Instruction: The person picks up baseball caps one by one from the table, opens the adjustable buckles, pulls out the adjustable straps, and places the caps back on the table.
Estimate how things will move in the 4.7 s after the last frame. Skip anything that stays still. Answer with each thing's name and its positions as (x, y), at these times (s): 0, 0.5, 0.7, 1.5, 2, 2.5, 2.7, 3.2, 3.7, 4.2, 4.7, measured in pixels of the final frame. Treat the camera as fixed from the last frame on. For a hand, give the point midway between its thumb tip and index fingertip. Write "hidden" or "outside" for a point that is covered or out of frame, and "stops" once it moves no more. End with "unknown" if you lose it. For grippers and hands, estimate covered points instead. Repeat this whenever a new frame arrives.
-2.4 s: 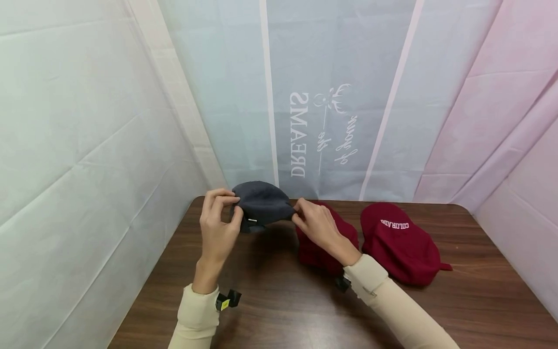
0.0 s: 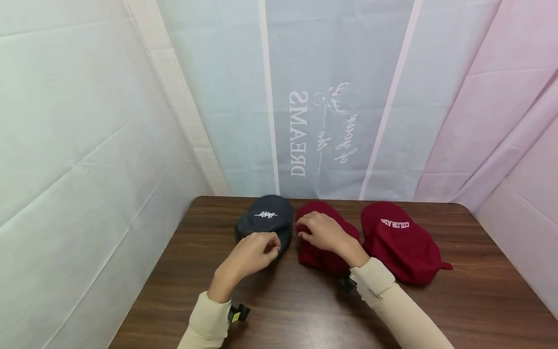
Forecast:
red Colorado baseball cap: (328, 241) (328, 241) (328, 241) (330, 236) (329, 237) (330, 240) (331, 241) (335, 248) (337, 244) (335, 231) (338, 232)
left hand: (281, 252) (307, 249) (316, 248) (330, 253) (324, 245) (322, 239) (321, 236) (320, 232) (321, 235) (329, 257) (323, 251)
right hand: (303, 232) (331, 228) (345, 231) (360, 252) (356, 247) (354, 240) (354, 236) (354, 231) (355, 222) (356, 216) (358, 215)

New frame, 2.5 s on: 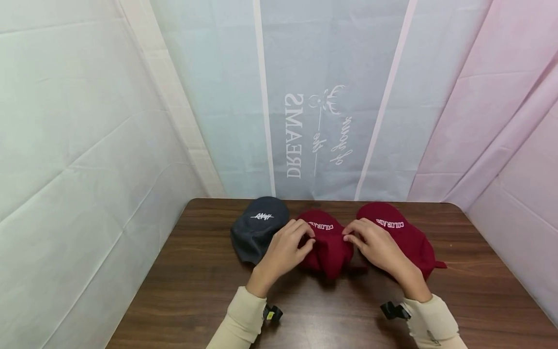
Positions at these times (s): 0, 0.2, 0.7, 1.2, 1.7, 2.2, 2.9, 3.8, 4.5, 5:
red Colorado baseball cap: (326, 242) (327, 244) (329, 247) (331, 243) (332, 234) (333, 233) (329, 230) (323, 230) (323, 264) (324, 276)
left hand: (318, 240) (317, 238) (317, 234) (317, 236) (326, 258) (319, 252) (319, 245) (319, 230) (319, 231) (329, 237)
right hand: (350, 240) (349, 237) (350, 232) (351, 223) (352, 217) (353, 216) (353, 227) (345, 231) (340, 234) (334, 236)

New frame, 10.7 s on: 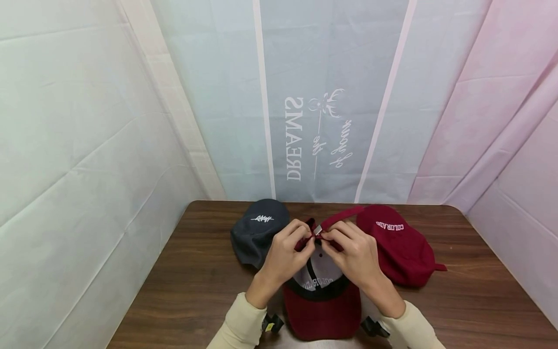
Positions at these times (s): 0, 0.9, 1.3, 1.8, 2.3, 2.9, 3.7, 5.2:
red Colorado baseball cap: (322, 281) (321, 281) (321, 283) (321, 285) (322, 285) (320, 289) stops
left hand: (317, 241) (313, 241) (310, 240) (304, 239) (313, 235) (324, 236) (319, 239) (315, 239)
right hand: (327, 240) (330, 237) (333, 236) (337, 234) (336, 233) (331, 237) (330, 239) (336, 238)

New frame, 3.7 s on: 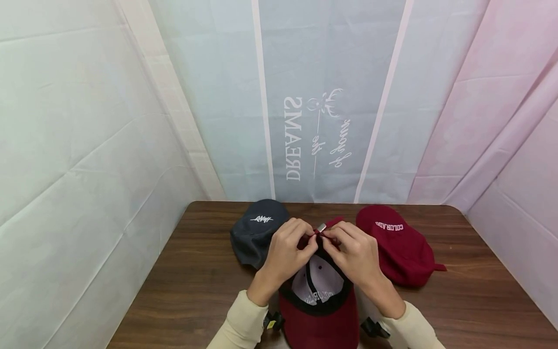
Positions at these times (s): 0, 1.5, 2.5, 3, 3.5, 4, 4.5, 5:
left hand: (318, 238) (314, 239) (305, 236) (303, 233) (308, 240) (309, 244) (314, 236) (326, 241)
right hand: (329, 238) (335, 237) (345, 234) (344, 233) (344, 233) (343, 235) (341, 236) (335, 240)

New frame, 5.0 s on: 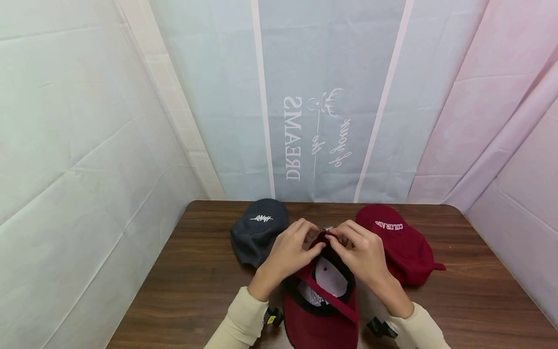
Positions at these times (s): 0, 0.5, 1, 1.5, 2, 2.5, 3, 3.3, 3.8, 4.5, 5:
red Colorado baseball cap: (320, 291) (318, 291) (312, 287) (305, 276) (300, 267) (298, 266) (303, 259) (308, 254) (310, 241) (314, 229) (315, 220)
left hand: (325, 241) (318, 238) (308, 229) (296, 219) (286, 213) (283, 214) (282, 213) (282, 215) (284, 215) (286, 215) (290, 217)
right hand: (335, 239) (332, 242) (328, 245) (328, 248) (329, 252) (333, 262) (339, 256) (343, 250) (351, 243) (353, 233) (355, 225)

